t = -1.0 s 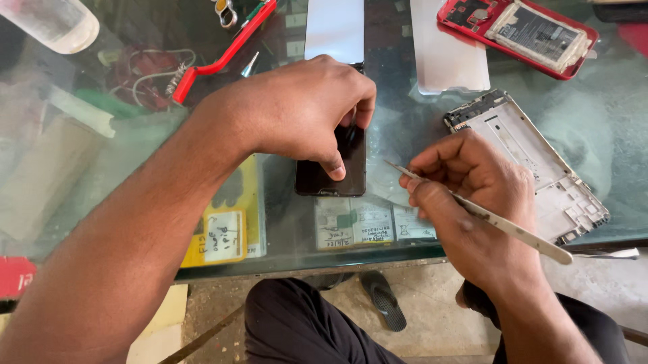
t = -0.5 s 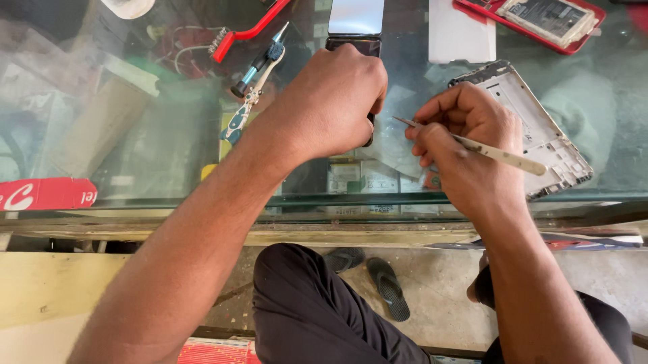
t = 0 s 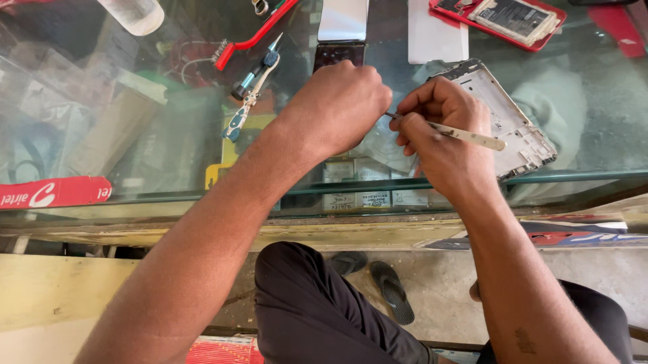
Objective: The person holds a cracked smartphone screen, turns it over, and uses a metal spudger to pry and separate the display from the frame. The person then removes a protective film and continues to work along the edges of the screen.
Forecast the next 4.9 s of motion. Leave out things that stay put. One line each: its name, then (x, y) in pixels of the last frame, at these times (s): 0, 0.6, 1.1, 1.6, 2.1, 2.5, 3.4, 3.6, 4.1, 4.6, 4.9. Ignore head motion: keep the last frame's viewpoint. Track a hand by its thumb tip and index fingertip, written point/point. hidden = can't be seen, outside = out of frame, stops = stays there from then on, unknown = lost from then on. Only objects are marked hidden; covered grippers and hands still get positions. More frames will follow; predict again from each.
metal tweezers: (448, 130) (445, 123) (447, 126) (453, 128) (457, 125) (450, 127) (456, 132) (459, 133) (460, 135) (412, 175) (486, 167)
left hand: (351, 106)/(354, 110) (351, 123)/(346, 120) (356, 123)/(356, 118) (345, 122)/(347, 121) (366, 129)/(364, 121) (363, 121)/(358, 114) (290, 167)/(285, 156) (278, 193)/(278, 181) (334, 93)/(339, 80) (348, 38)/(337, 39) (353, 62)/(348, 50)
right hand: (413, 115)/(406, 112) (412, 113)/(403, 114) (411, 113)/(404, 114) (417, 118)/(410, 115) (418, 113)/(411, 110) (416, 113)/(409, 113) (419, 121)/(410, 119) (420, 123)/(411, 120) (415, 118)/(406, 117) (375, 145)/(380, 147) (447, 125)/(425, 138)

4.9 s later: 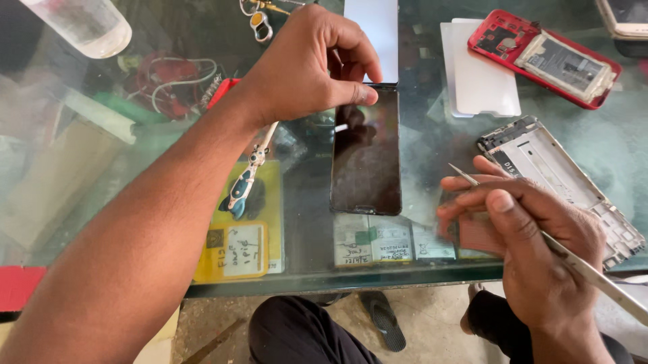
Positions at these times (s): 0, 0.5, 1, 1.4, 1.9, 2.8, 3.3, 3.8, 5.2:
metal tweezers: (552, 244) (567, 233) (493, 144) (490, 65) (493, 96) (490, 100) (492, 99) (490, 97) (487, 98)
left hand: (373, 100)/(369, 87) (359, 136)/(379, 107) (368, 146)/(388, 113) (373, 143)/(389, 112) (369, 141)/(385, 107) stops
right hand: (501, 190)/(464, 196) (538, 181)/(480, 165) (453, 133)/(445, 127) (451, 67)/(442, 78) (458, 94)/(435, 108) (455, 96)/(431, 112) stops

